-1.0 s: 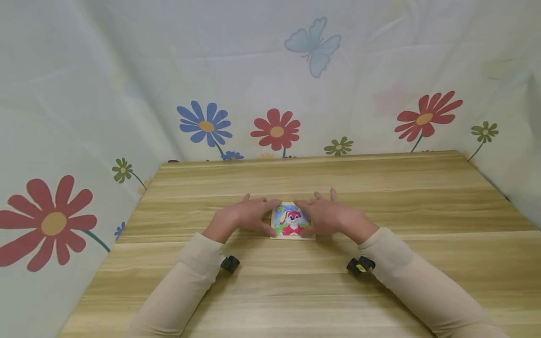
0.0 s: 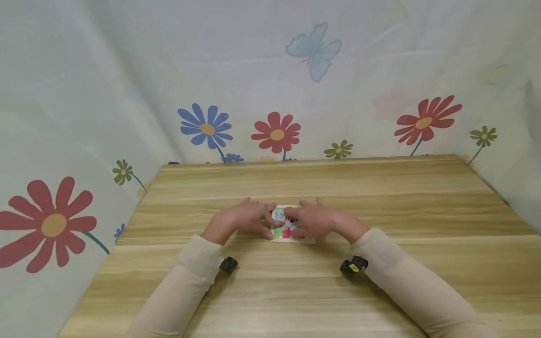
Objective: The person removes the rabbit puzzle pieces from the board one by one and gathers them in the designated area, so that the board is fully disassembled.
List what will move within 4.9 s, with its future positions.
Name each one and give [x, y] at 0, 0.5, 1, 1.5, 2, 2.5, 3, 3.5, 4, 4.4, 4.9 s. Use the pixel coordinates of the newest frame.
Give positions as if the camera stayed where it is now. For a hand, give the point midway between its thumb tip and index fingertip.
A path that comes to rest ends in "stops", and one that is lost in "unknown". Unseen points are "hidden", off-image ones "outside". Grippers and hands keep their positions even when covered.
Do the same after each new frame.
blue corner puzzle piece with yellow butterfly: [280, 213] [280, 215] [280, 214] [279, 215] [280, 215] [281, 213] [281, 215] [293, 202] [331, 201] [332, 204] [333, 206]
right hand: [281, 224] [274, 220] [274, 219] [270, 221] [273, 215] [278, 211] [277, 215] [285, 205] [320, 200] [323, 203] [324, 205]

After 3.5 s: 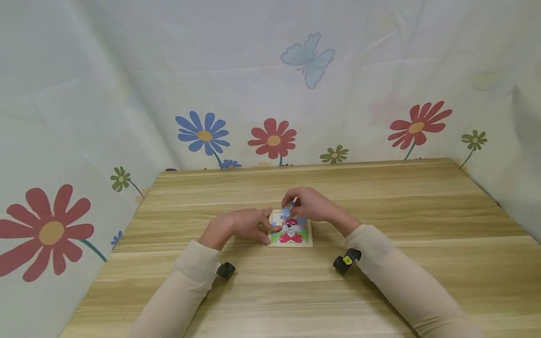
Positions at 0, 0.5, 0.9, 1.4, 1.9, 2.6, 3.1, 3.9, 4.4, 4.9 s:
blue corner puzzle piece with yellow butterfly: [290, 206] [327, 205] [328, 207] stops
right hand: [282, 209] [316, 204] [320, 207] [321, 209] [306, 202] [278, 220] [279, 219] [282, 217] stops

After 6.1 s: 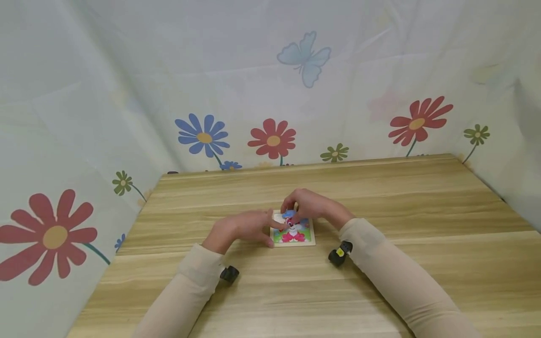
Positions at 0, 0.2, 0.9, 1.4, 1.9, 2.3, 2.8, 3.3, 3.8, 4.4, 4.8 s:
blue and pink edge puzzle piece: [289, 215] [290, 215] [318, 199] [348, 202] [344, 202] [342, 204] [343, 206] stops
right hand: [280, 217] [281, 217] [307, 201] [337, 201] [335, 203] [333, 204] [335, 207] [322, 195] [293, 217] stops

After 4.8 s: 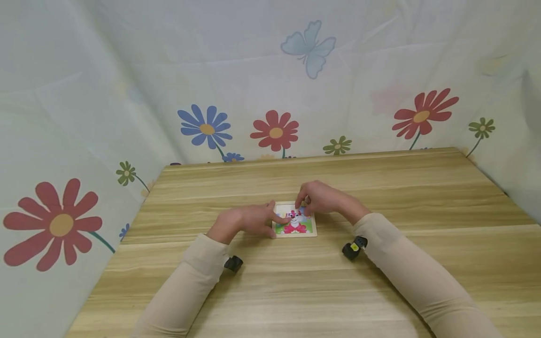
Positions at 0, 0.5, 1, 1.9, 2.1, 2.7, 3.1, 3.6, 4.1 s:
blue corner puzzle piece with yellow sun: [303, 207] [304, 206] [305, 204] [368, 196] [368, 198] [363, 201] stops
right hand: [295, 211] [294, 207] [293, 206] [356, 195] [356, 197] [353, 200] [355, 193] [311, 203] [278, 219]

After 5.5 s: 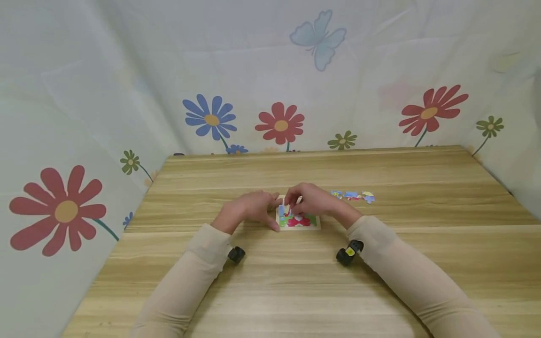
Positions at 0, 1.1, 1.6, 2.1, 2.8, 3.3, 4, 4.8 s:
blue edge puzzle piece with rabbit ear: [284, 211] [286, 204] [304, 201] [331, 205] [337, 207] [337, 207] [336, 205] hidden
right hand: [284, 208] [286, 201] [300, 199] [328, 205] [333, 206] [334, 207] [333, 203] [290, 206]

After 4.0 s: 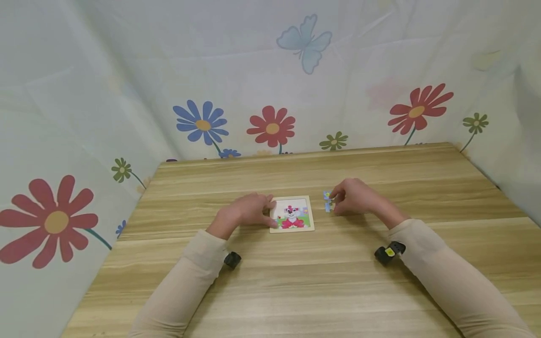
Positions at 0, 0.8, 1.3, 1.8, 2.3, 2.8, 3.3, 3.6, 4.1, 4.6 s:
rabbit face puzzle piece: [292, 211] [291, 210] [290, 209] [285, 209] [282, 212] [286, 208] [309, 198] [339, 198] [348, 204] [347, 208]
right hand: [326, 203] [283, 208] [284, 211] [280, 209] [278, 210] [279, 206] [303, 197] [331, 195] [340, 202] [339, 208]

